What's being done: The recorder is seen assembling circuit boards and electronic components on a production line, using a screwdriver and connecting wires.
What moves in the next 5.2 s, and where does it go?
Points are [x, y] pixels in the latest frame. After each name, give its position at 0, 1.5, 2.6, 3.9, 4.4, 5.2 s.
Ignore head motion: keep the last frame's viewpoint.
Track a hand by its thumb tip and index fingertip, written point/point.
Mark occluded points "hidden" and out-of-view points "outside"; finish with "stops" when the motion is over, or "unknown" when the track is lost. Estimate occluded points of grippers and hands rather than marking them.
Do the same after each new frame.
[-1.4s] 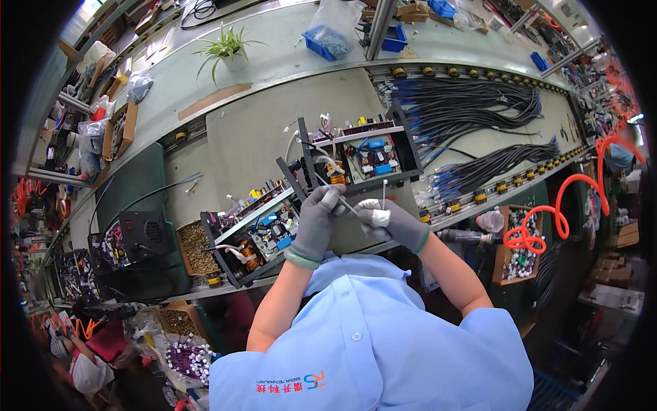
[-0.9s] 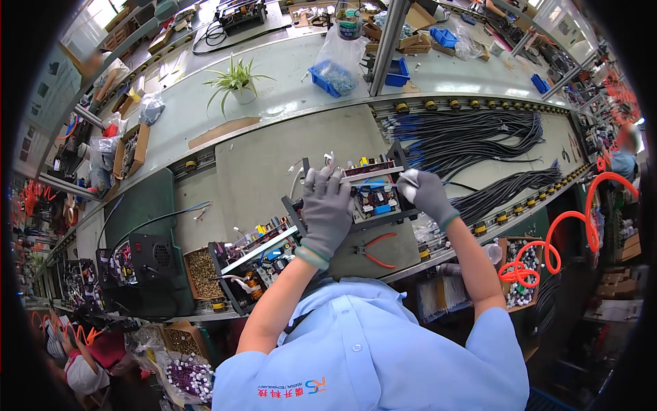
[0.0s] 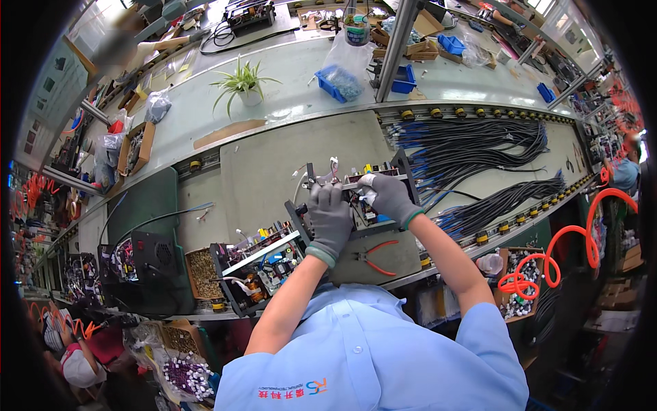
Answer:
thin gray wire sleeve: hidden hidden [398, 191] [296, 292] hidden hidden
left hand: [349, 208]/[344, 206] [356, 200]/[347, 187] [349, 202]/[349, 198] [280, 308]/[281, 307] [264, 269]/[255, 270] [257, 268]/[253, 268]
right hand: [364, 190]/[360, 186] [358, 195]/[355, 195] [362, 192]/[358, 197] [319, 281]/[312, 278] [293, 236]/[296, 234] [275, 250]/[273, 249]

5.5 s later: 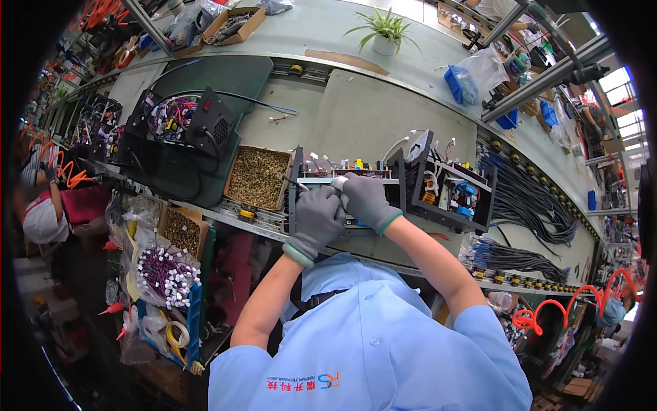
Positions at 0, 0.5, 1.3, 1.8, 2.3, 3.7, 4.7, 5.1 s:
left hand: [339, 203]/[334, 204] [331, 194]/[327, 185] [332, 198]/[327, 180] [337, 199]/[333, 187] [331, 190]/[328, 186] [330, 191]/[328, 189] [331, 200]/[334, 197] [329, 203]/[333, 197]
right hand: [344, 193]/[337, 188] [346, 186]/[339, 182] [344, 191]/[334, 185] [342, 200]/[336, 197] [339, 182]/[341, 176] [363, 172]/[351, 177] [354, 202]/[347, 195] [352, 215]/[342, 210]

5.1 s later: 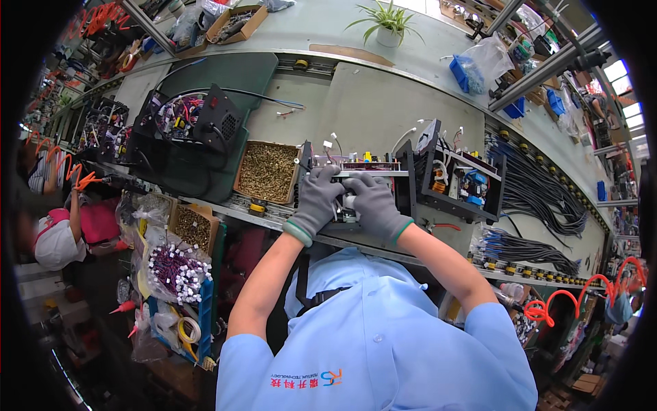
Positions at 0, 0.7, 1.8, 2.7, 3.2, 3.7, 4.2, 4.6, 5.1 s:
pneumatic screwdriver with orange coiled hose: [502, 298] hidden [493, 289] [541, 230] [486, 214] [472, 236] [479, 254] [483, 236] [487, 222]
left hand: [338, 196]/[342, 189] [270, 223]/[266, 211] [259, 183]/[262, 179] [322, 181]/[336, 184] [357, 201]/[368, 222] [364, 211]/[374, 234] [372, 219]/[384, 239] [367, 219]/[378, 235] [344, 212]/[341, 202]
right hand: [361, 207]/[351, 202] [365, 203]/[351, 188] [486, 298]/[495, 290] [551, 262]/[561, 209] [454, 227]/[464, 172] [446, 273]/[450, 211] [442, 289]/[460, 221] [449, 249]/[454, 193] [456, 231]/[465, 187]

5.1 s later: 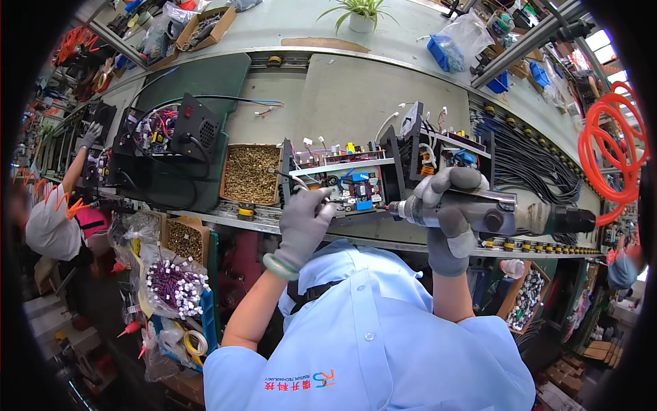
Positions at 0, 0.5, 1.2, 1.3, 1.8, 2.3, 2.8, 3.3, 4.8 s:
pneumatic screwdriver with orange coiled hose: [483, 214] [468, 202] [406, 154] [399, 152] [392, 159] [354, 159] [429, 172] [489, 237] [568, 228]
left hand: [333, 206]/[329, 197] [302, 192]/[300, 190] [311, 188]/[312, 185] [310, 186]/[312, 183] [314, 183]/[313, 184] [316, 181]/[313, 184] [271, 206]/[273, 190] [359, 210]/[371, 218] [457, 156]/[454, 173]
right hand: [449, 219]/[455, 171] [422, 210]/[428, 167] [358, 156]/[370, 130] [355, 157]/[365, 133] [348, 160]/[360, 138] [322, 170]/[327, 150] [357, 180]/[373, 133] [445, 240]/[462, 190] [555, 234]/[564, 196]

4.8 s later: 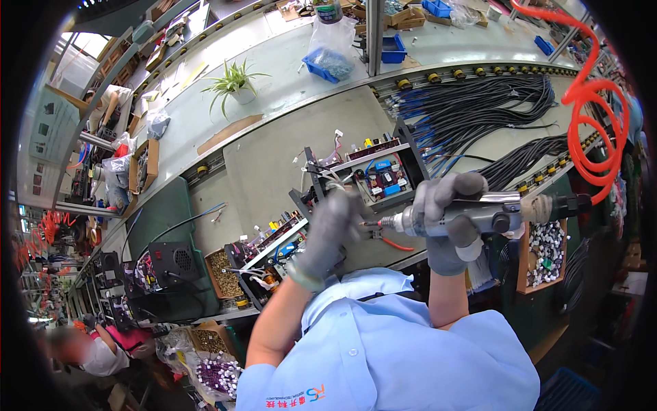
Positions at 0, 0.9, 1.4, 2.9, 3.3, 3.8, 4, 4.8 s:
pneumatic screwdriver with orange coiled hose: [488, 213] [471, 166] [424, 143] [448, 141] [436, 223] [264, 284] [245, 302] [253, 295]
left hand: [339, 192]/[360, 199] [347, 180]/[349, 173] [348, 184]/[349, 180] [350, 195]/[348, 175] [250, 282]/[235, 273] [226, 335]/[217, 335] [227, 327]/[220, 327] [211, 345]/[215, 345]
right hand: [463, 236]/[462, 170] [432, 162]/[440, 135] [385, 142]/[395, 124] [386, 146]/[393, 99] [437, 234]/[441, 192] [279, 300]/[228, 238] [258, 317]/[212, 261] [260, 312]/[231, 261]

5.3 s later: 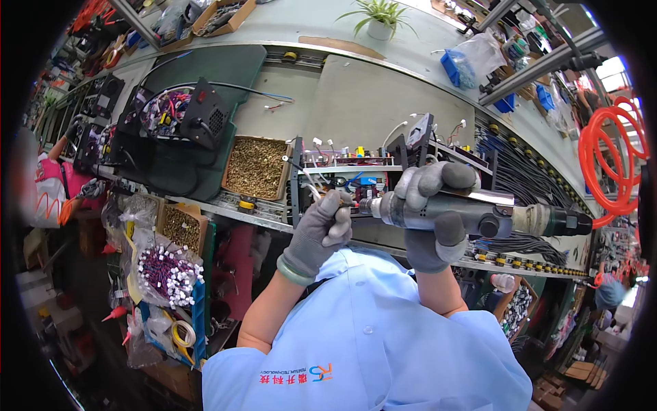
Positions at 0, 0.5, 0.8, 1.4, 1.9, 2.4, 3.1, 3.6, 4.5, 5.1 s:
pneumatic screwdriver with orange coiled hose: [477, 215] [485, 215] [458, 190] [473, 200] [434, 201] [395, 188] [386, 207] [370, 209] [371, 219] [474, 260]
left hand: [329, 193]/[348, 199] [350, 208]/[362, 223] [311, 189]/[322, 191] [289, 184]/[294, 182] [343, 216]/[334, 212] [339, 210]/[331, 208] [343, 195]/[340, 193] [332, 231]/[331, 213] [297, 210]/[309, 196] [356, 214]/[371, 226]
right hand: [443, 228]/[453, 166] [453, 247]/[431, 188] [462, 182]/[446, 150] [471, 192]/[464, 160] [395, 196]/[407, 171] [353, 194]/[363, 169] [351, 206]/[364, 180] [336, 211]/[347, 186] [338, 212]/[350, 193] [440, 260]/[461, 224]

